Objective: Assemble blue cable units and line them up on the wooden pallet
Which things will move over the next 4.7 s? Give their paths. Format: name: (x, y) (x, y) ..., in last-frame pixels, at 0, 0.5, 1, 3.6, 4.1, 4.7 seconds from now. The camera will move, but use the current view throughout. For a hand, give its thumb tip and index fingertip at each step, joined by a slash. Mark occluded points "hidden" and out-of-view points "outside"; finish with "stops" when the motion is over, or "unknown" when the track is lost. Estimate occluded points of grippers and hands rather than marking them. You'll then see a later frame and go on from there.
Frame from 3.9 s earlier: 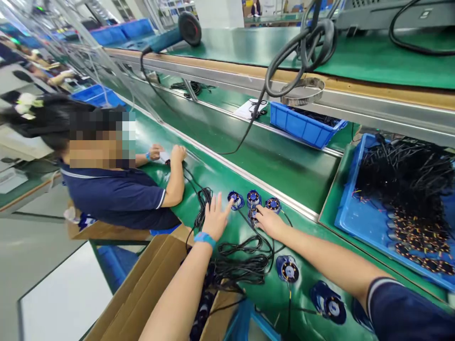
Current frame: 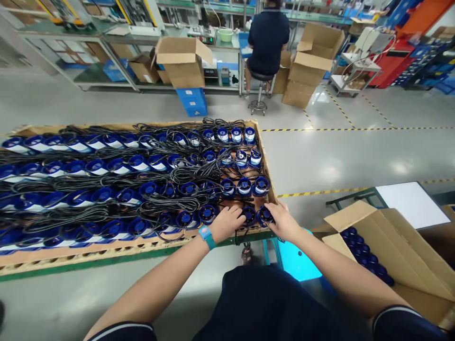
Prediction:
bundle of black cables: hidden hidden hidden (288, 272) (288, 256) (209, 186)
left hand: (242, 221)/(240, 221) (236, 218)/(242, 215) (235, 215)/(240, 203) (297, 248)/(301, 261) (257, 231)/(278, 243) (237, 226)/(236, 205)
right hand: (272, 221)/(263, 204) (268, 216)/(262, 203) (272, 216)/(270, 198) (309, 337)/(300, 308) (290, 295)/(297, 292) (228, 204)/(227, 192)

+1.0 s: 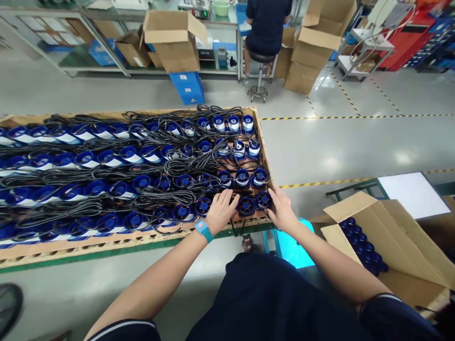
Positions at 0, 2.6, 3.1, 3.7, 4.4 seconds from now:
bundle of black cables: hidden (291, 269) (289, 259) (203, 179) (200, 177)
left hand: (234, 207)/(238, 196) (296, 243)/(299, 255) (253, 228)/(276, 240) (235, 219)/(234, 198) (224, 197)/(221, 181)
right hand: (271, 209)/(270, 191) (305, 329)/(297, 299) (287, 292)/(294, 287) (225, 197)/(224, 185) (227, 190)/(225, 187)

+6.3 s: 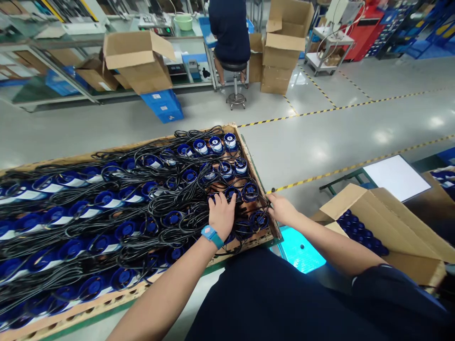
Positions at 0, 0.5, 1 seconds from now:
left hand: (226, 205)/(233, 194) (252, 216)/(247, 207) (244, 209)/(241, 212)
right hand: (268, 207)/(264, 198) (256, 200)/(255, 199) (265, 204)/(260, 202)

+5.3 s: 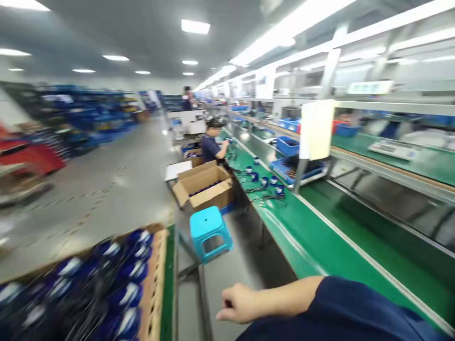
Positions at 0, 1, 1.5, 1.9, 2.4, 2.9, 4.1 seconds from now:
right hand: (221, 329)/(229, 315) outside outside outside outside outside outside

